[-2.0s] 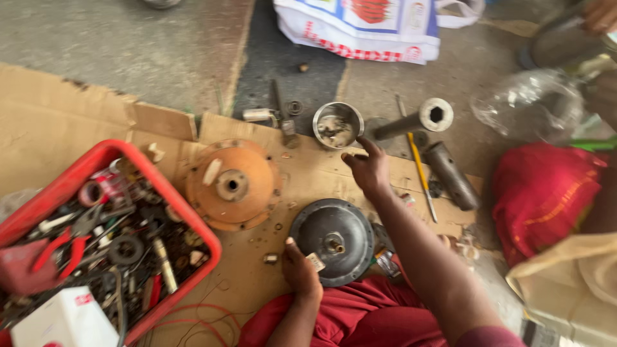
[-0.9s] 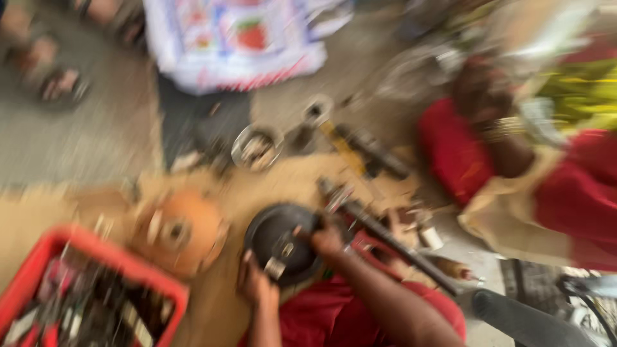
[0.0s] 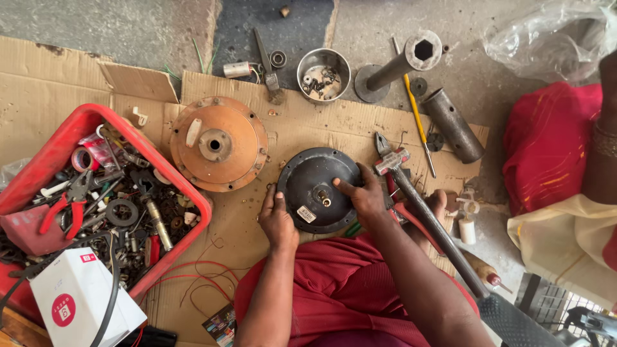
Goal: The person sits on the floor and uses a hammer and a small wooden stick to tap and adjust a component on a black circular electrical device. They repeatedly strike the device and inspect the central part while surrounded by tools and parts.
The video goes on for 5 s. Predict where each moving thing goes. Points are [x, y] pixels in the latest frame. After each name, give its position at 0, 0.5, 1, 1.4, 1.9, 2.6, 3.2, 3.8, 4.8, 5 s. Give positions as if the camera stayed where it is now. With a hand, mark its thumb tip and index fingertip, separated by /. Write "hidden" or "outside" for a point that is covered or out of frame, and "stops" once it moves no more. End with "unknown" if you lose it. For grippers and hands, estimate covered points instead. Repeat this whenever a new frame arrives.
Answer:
left hand: [279, 193]/[275, 183] [294, 195]/[284, 181] [301, 194]/[287, 182] [308, 194]/[289, 184] [314, 187]/[296, 186] [315, 190]/[302, 190] [314, 187]/[305, 186] [313, 188]/[291, 179] [312, 190]/[292, 190] [311, 189]/[291, 191]
right hand: [335, 181]/[352, 163] [345, 204]/[361, 171] [334, 186]/[353, 163] [326, 182]/[353, 170] [329, 182]/[349, 183] [331, 180]/[356, 181] [333, 175]/[361, 174] [336, 176]/[355, 177] [373, 185]/[361, 187] [342, 178]/[349, 180]

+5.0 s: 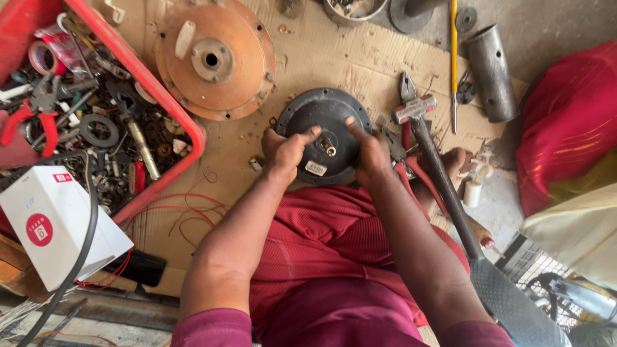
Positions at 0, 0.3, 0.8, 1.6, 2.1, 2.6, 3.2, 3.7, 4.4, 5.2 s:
black round motor housing with shaft: [324, 137] [324, 138] [344, 103] [308, 115] [303, 127] [294, 146] [317, 130] [318, 134] [315, 135] [305, 133]
left hand: [315, 129]/[291, 128] [315, 129]/[291, 129] [330, 128]/[292, 108] [300, 124]/[277, 113] [294, 121]/[275, 125] [321, 136]/[303, 117] [341, 126]/[310, 102] [341, 130]/[308, 107] [338, 129]/[306, 107] [326, 127]/[292, 101]
right hand: [352, 121]/[357, 125] [343, 125]/[359, 129] [374, 118]/[377, 110] [335, 120]/[357, 114] [321, 119]/[341, 127] [331, 133]/[319, 145] [358, 103]/[362, 109] [367, 118]/[370, 98] [365, 113]/[364, 96] [346, 117]/[349, 98]

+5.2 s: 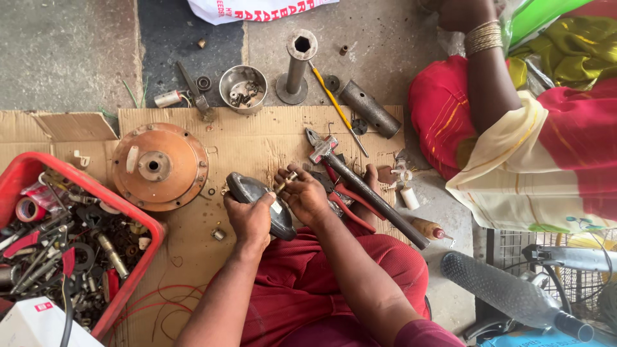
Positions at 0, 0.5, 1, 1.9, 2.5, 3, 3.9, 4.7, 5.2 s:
left hand: [271, 195]/[242, 186] [268, 193]/[241, 184] [270, 195]/[245, 186] [261, 207]/[247, 177] [267, 205]/[230, 180] [273, 204]/[239, 175] stops
right hand: [290, 181]/[289, 167] [284, 172]/[285, 164] [280, 176]/[291, 176] [291, 209]/[289, 198] [293, 214]/[293, 200] [297, 197]/[296, 219] [297, 194]/[296, 220] [295, 195]/[293, 218] [291, 206]/[295, 211]

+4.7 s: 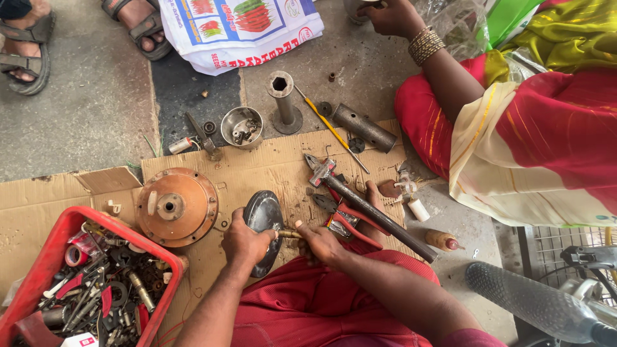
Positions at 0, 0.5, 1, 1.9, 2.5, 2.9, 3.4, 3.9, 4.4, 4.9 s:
black round motor housing with shaft: [262, 232] [262, 233] [261, 232] [262, 231] [266, 225] [271, 235] [274, 217] [281, 212] [285, 209] [288, 210]
left hand: [274, 234]/[245, 212] [274, 233]/[243, 211] [272, 234]/[241, 210] [275, 231]/[243, 210] [279, 223]/[244, 203] [260, 232]/[251, 232] [271, 227]/[259, 221] [277, 223]/[267, 220] [279, 220]/[272, 220] [283, 221]/[274, 220]
right hand: [299, 222]/[301, 244] [295, 233]/[301, 237] [300, 221]/[298, 249] [299, 224]/[304, 245] [305, 240]/[301, 219] [311, 237]/[311, 237] [333, 221]/[327, 216] [411, 175]/[411, 161] [438, 193]/[422, 187] [417, 191]/[429, 180]

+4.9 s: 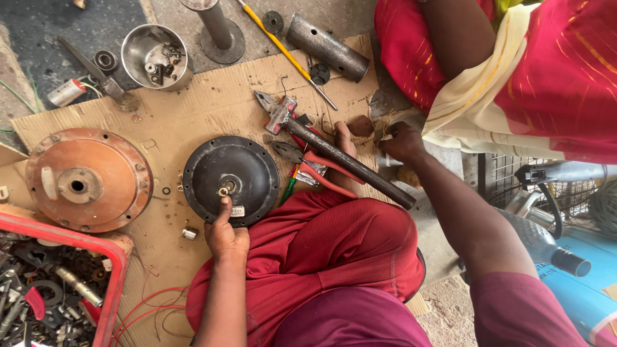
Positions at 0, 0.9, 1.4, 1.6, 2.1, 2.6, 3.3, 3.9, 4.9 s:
black round motor housing with shaft: [230, 181] [235, 183] [237, 184] [237, 186] [235, 191] [238, 190] [239, 191] [221, 189] [223, 180]
small grey scrap: hidden hidden [373, 119] [345, 145] [293, 202] [223, 206] [222, 207] hidden hidden
left hand: [226, 198]/[215, 193] [230, 200]/[219, 193] [232, 201]/[220, 201] [234, 202]/[223, 199] [231, 208]/[218, 206] [233, 206]/[222, 205] [234, 206]/[220, 207] [225, 204]/[213, 197] [219, 196]/[205, 194]
right hand: [378, 145]/[390, 130] [366, 134]/[368, 123] [376, 125]/[381, 116] [346, 147]/[348, 138] [294, 202]/[289, 193] [228, 214]/[219, 199] [227, 209]/[221, 200] [225, 202]/[229, 192] [394, 129]/[394, 112]

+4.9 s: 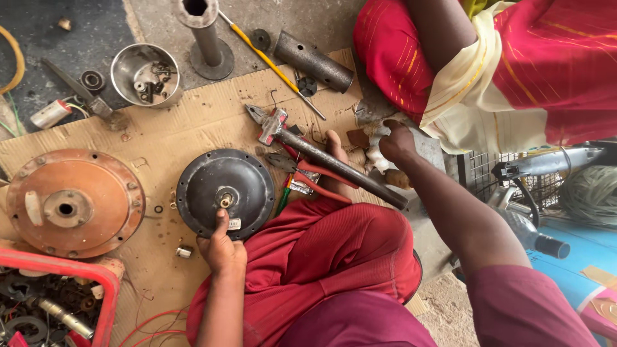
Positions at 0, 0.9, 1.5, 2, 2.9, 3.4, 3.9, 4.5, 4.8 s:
black round motor housing with shaft: [225, 195] [228, 191] [233, 190] [233, 184] [230, 183] [240, 185] stops
left hand: [223, 211]/[207, 210] [224, 208]/[209, 206] [228, 208]/[217, 202] [229, 205]/[218, 197] [227, 200]/[219, 194] [235, 202]/[219, 204] [235, 202]/[217, 206] stops
right hand: [387, 139]/[385, 122] [386, 126]/[390, 118] [395, 106]/[400, 93] [394, 105]/[394, 95] [380, 103]/[382, 98] [312, 157]/[308, 151] [294, 191]/[290, 186] [317, 168]/[311, 159] [328, 145]/[320, 135]

